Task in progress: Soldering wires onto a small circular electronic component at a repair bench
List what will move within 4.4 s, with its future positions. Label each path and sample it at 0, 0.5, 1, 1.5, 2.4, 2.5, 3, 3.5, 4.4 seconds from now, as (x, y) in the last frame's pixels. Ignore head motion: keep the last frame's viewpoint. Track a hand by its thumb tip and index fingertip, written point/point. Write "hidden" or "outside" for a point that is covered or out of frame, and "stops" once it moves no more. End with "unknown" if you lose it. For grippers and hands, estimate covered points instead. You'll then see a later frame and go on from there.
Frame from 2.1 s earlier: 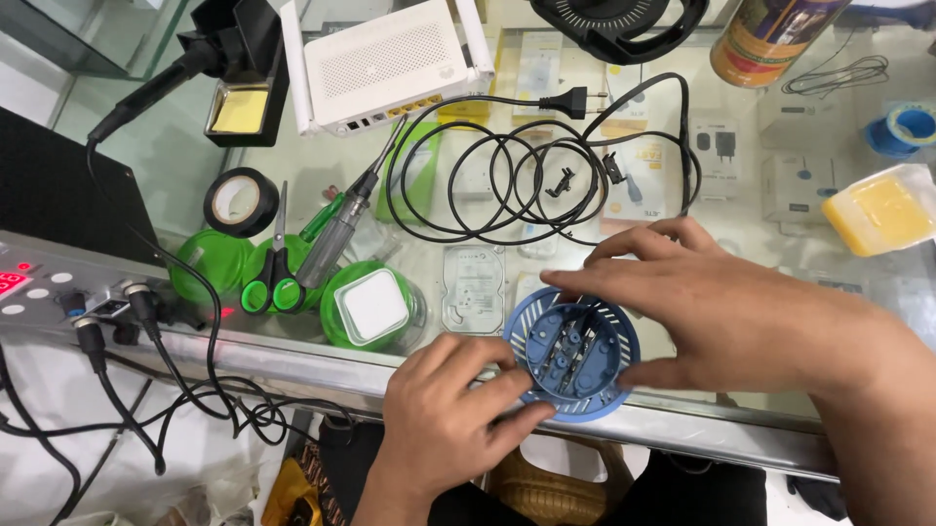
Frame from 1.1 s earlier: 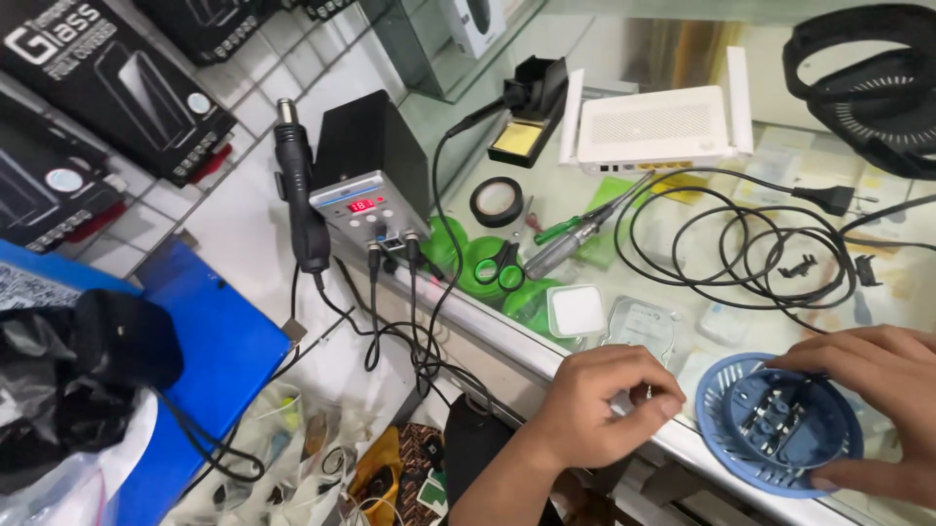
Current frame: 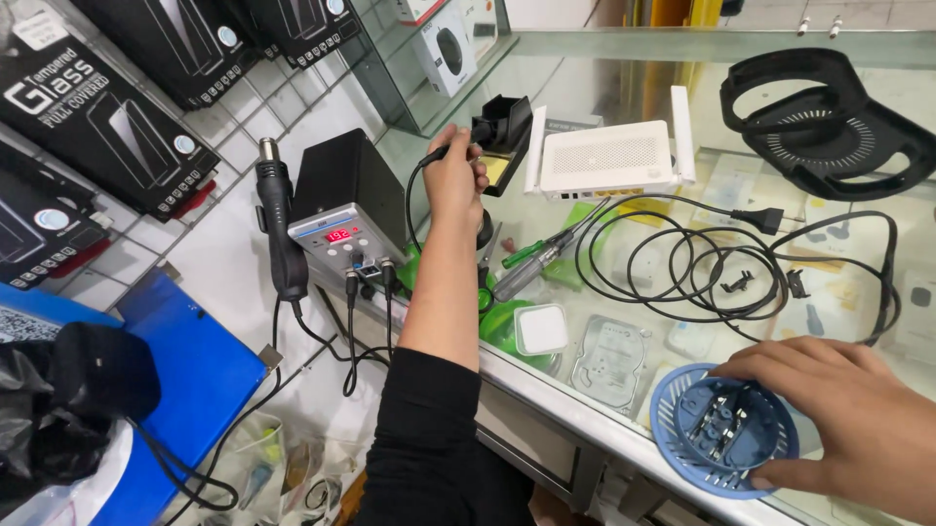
black-handled soldering iron: (468, 137) (456, 141) (439, 250) (476, 281) (484, 290) (484, 291) (489, 288) (558, 329) (518, 296)
left hand: (463, 132)/(455, 125) (453, 135)/(461, 127) (410, 276)/(416, 265) (448, 315)/(458, 312) (449, 321)/(463, 317) (448, 322)/(463, 316) (478, 335)/(481, 331) (561, 357)/(580, 370) (506, 352)/(491, 310)

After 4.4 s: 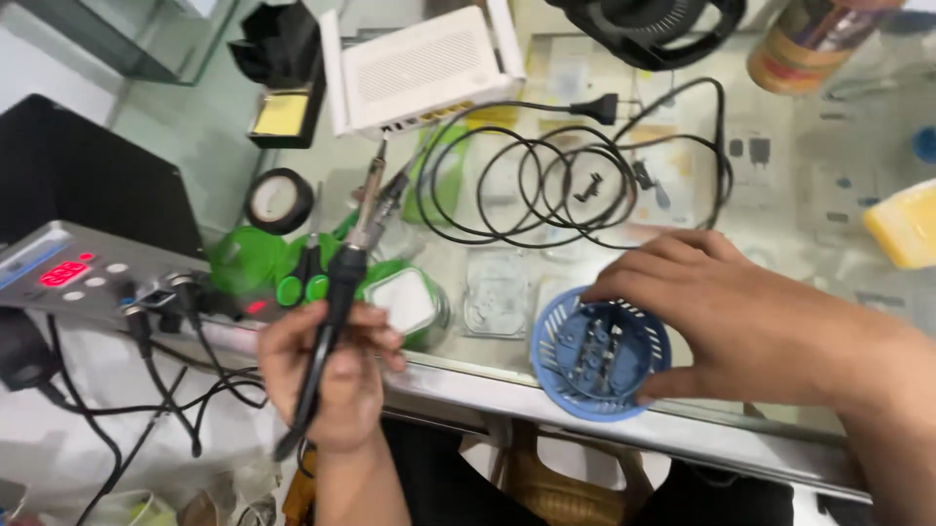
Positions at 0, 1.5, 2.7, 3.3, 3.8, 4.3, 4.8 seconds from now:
black-handled soldering iron: (342, 285) (506, 236) (524, 236) (528, 235) (527, 236) (528, 234) (469, 218)
left hand: (346, 365)/(316, 312) (519, 186)/(524, 235) (539, 187)/(533, 238) (546, 186)/(535, 239) (547, 188)/(539, 241) (549, 188)/(538, 240) (458, 166)/(462, 202)
right hand: (636, 403)/(589, 303) (631, 427)/(589, 316) (634, 415)/(589, 315) stops

